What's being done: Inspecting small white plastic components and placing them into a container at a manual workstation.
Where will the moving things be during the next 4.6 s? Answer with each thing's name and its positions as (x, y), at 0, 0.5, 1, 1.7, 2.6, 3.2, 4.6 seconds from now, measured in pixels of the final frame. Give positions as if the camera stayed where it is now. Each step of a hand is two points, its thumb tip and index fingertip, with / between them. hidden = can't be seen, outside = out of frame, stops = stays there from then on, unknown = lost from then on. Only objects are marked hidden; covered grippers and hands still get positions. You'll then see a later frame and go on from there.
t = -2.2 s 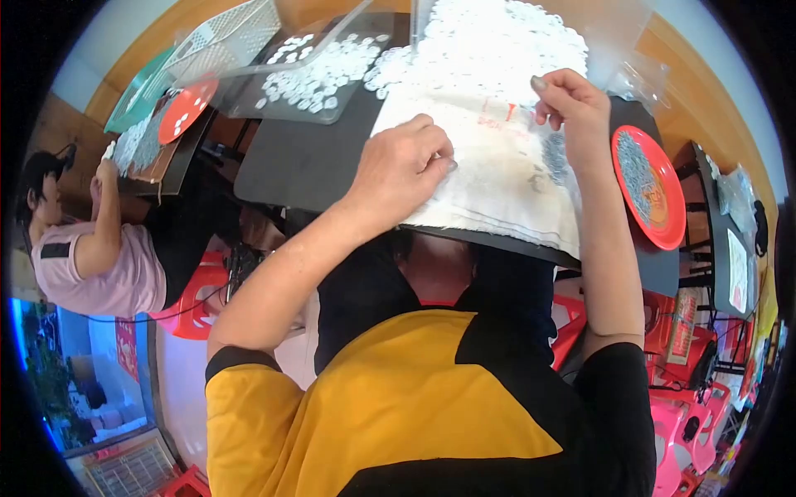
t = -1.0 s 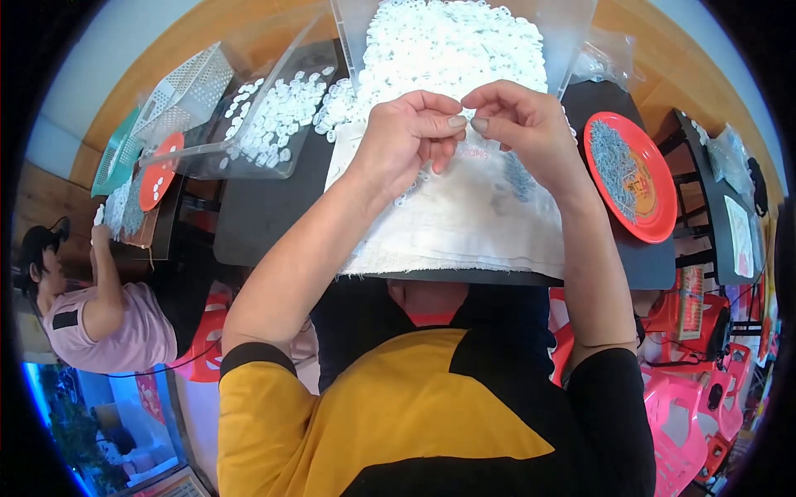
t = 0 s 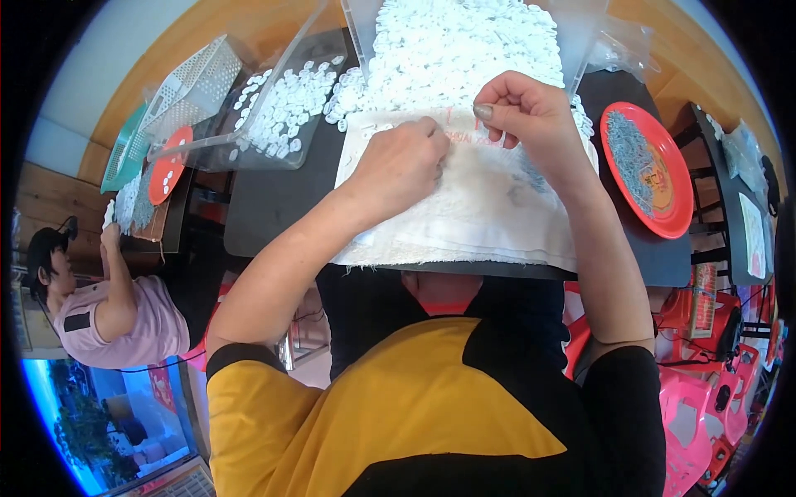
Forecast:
small white plastic insert: hidden (473, 109) (469, 109) (466, 113) (462, 114) (458, 121) (461, 103)
left hand: (433, 166)/(432, 161) (465, 107)/(463, 110) (461, 107)/(466, 111) (460, 111)/(460, 112) (452, 111)/(454, 113) (456, 117)/(454, 123) (454, 105)/(454, 108)
right hand: (482, 109)/(480, 109) (486, 101)/(482, 103) (488, 101)/(483, 104) (478, 111)/(475, 113) (474, 110)/(471, 113) (464, 115)/(465, 122) (493, 99)/(493, 96)

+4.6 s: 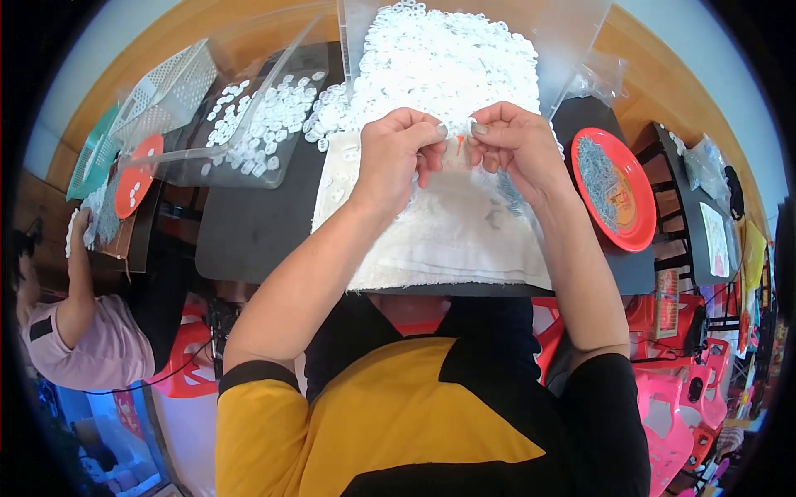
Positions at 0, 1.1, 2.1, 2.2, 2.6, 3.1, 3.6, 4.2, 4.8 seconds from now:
white oval plastic component: (470, 125) (461, 126) (457, 154) (456, 155) (461, 156) (455, 163) (463, 146) (460, 142) hidden
left hand: (440, 131)/(439, 133) (456, 134)/(453, 128) (482, 175)/(470, 148) (481, 178)/(468, 150) (473, 175)/(461, 148) (475, 187)/(457, 161) (472, 166)/(460, 140) (464, 158)/(456, 142) (245, 64)/(240, 42)
right hand: (477, 126)/(476, 123) (470, 129)/(464, 130) (468, 150)/(464, 161) (468, 150)/(464, 161) (474, 146)/(471, 158) (466, 156)/(465, 164) (475, 135)/(473, 150) (478, 134)/(472, 149) (513, 103)/(496, 112)

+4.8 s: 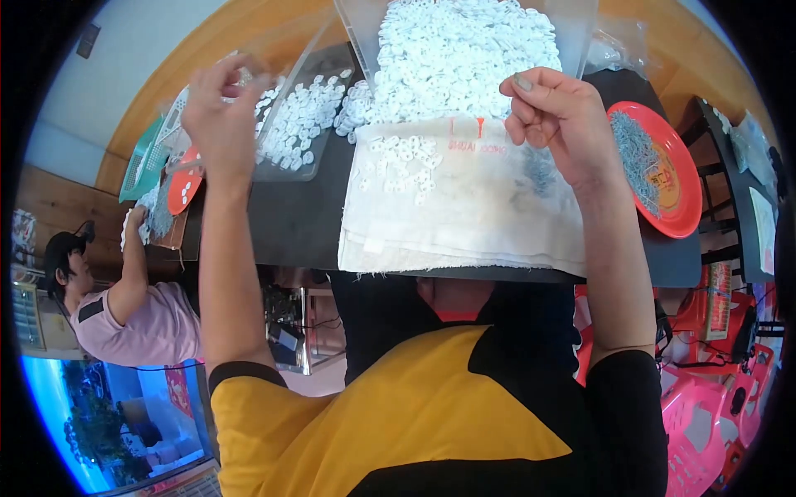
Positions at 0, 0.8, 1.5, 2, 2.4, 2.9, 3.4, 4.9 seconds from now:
left hand: (259, 77)/(250, 60) (482, 161)/(481, 161) (492, 171)/(494, 168) (496, 149)/(497, 146) (477, 120)/(481, 127) (474, 116)/(478, 128) (446, 94)/(456, 111) (459, 114)/(456, 105)
right hand: (522, 79)/(508, 90) (534, 74)/(522, 81) (723, 303)/(719, 221) (757, 273)/(744, 218) (667, 163)/(650, 92) (494, 125)/(484, 109) (465, 99)/(463, 92) (469, 98)/(464, 97)

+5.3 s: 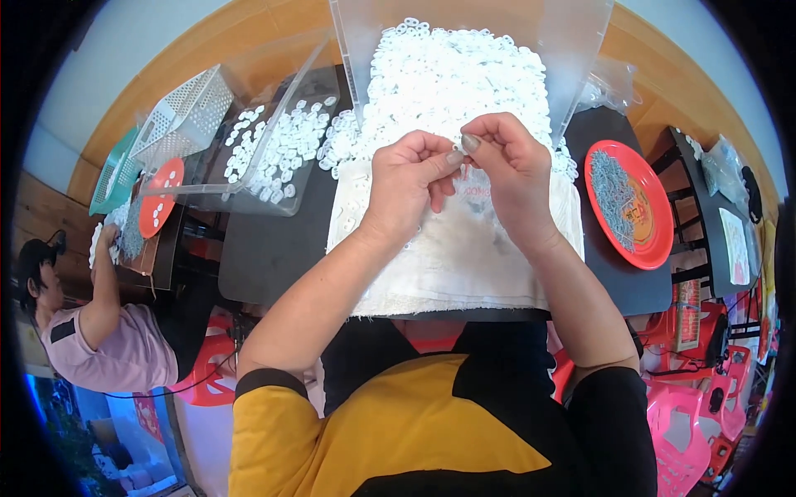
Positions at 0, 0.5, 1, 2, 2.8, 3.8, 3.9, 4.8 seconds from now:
small white plastic insert: (459, 148) (446, 149) (446, 153) (445, 155) (412, 135) hidden hidden hidden
left hand: (457, 152)/(454, 152) (436, 146)/(441, 151) (435, 149)/(438, 153) (435, 153)/(437, 154) (405, 135)/(407, 136) (418, 138)/(419, 141) (418, 138)/(418, 141) (385, 124)/(393, 131)
right hand: (470, 142)/(467, 136) (459, 149)/(457, 144) (457, 150)/(454, 150) (458, 151)/(455, 152) (497, 170)/(493, 167) (467, 146)/(460, 141) (467, 146)/(459, 140) (347, 283)/(327, 247)

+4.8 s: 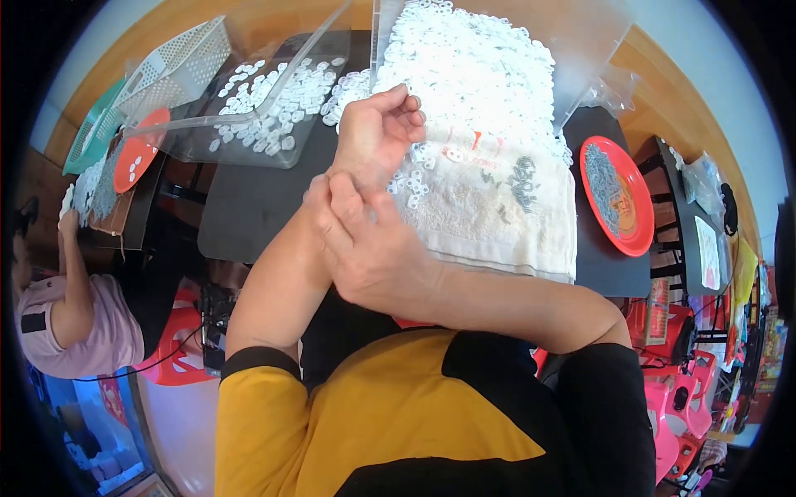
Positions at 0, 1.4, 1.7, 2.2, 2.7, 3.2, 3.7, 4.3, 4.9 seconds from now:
white oval plastic component: hidden (481, 117) (481, 116) (477, 116) (477, 116) (484, 130) (480, 125) (483, 134) (476, 137)
small white plastic insert: hidden hidden (460, 116) (460, 117) (469, 119) (472, 135) (472, 130) (475, 140) (471, 144)
left hand: (399, 87)/(407, 95) (444, 106)/(444, 109) (454, 114)/(453, 116) (453, 114)/(452, 117) (474, 123)/(470, 110) (484, 147)/(481, 122) (475, 137)/(467, 121) (484, 155)/(483, 123) (484, 163)/(474, 131)
right hand: (349, 242)/(334, 198) (486, 119)/(483, 124) (489, 115)/(483, 122) (484, 116)/(479, 122) (490, 117)/(484, 123) (493, 124)/(485, 139) (490, 119)/(484, 134) (491, 128)/(487, 143) (487, 132)/(480, 144)

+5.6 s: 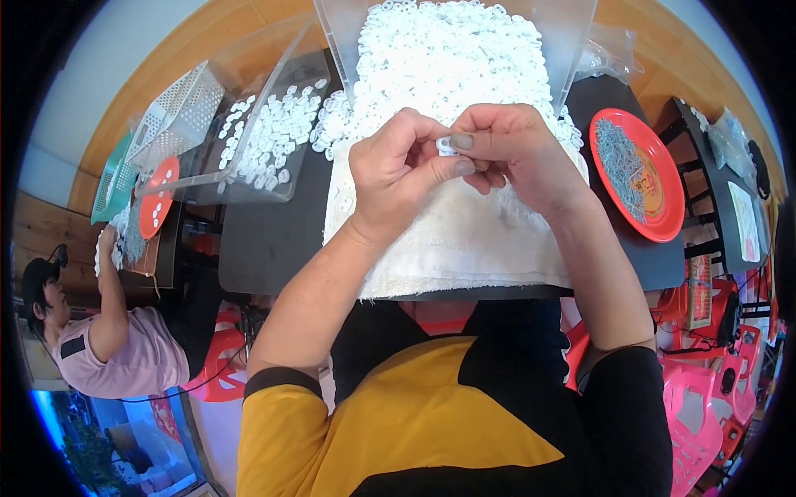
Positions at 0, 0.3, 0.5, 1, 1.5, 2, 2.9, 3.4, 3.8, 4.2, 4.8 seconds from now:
white oval plastic component: (445, 147) (441, 146) (447, 141) (453, 150) (448, 123) (446, 127) (448, 194) (448, 194) (448, 194) (448, 194) hidden
small white plastic insert: (444, 149) (440, 148) (446, 143) (451, 151) (445, 127) (440, 132) (435, 126) (446, 128) (448, 131) (450, 123) hidden
left hand: (470, 160)/(445, 146) (467, 163)/(443, 148) (468, 161)/(450, 142) (461, 163)/(451, 144) (441, 128)/(439, 130) (435, 132)/(440, 139) (426, 128)/(431, 134) (436, 128)/(438, 136) (440, 127)/(438, 136) (440, 121)/(440, 130) (415, 113)/(419, 120)
right hand: (459, 136)/(459, 154) (454, 141)/(456, 156) (460, 136)/(460, 149) (463, 139)/(467, 153) (462, 115)/(462, 129) (455, 125)/(448, 125) (463, 125)/(465, 126) (460, 122)/(463, 131) (459, 126)/(461, 134) (460, 118)/(461, 128) (447, 185)/(455, 179)

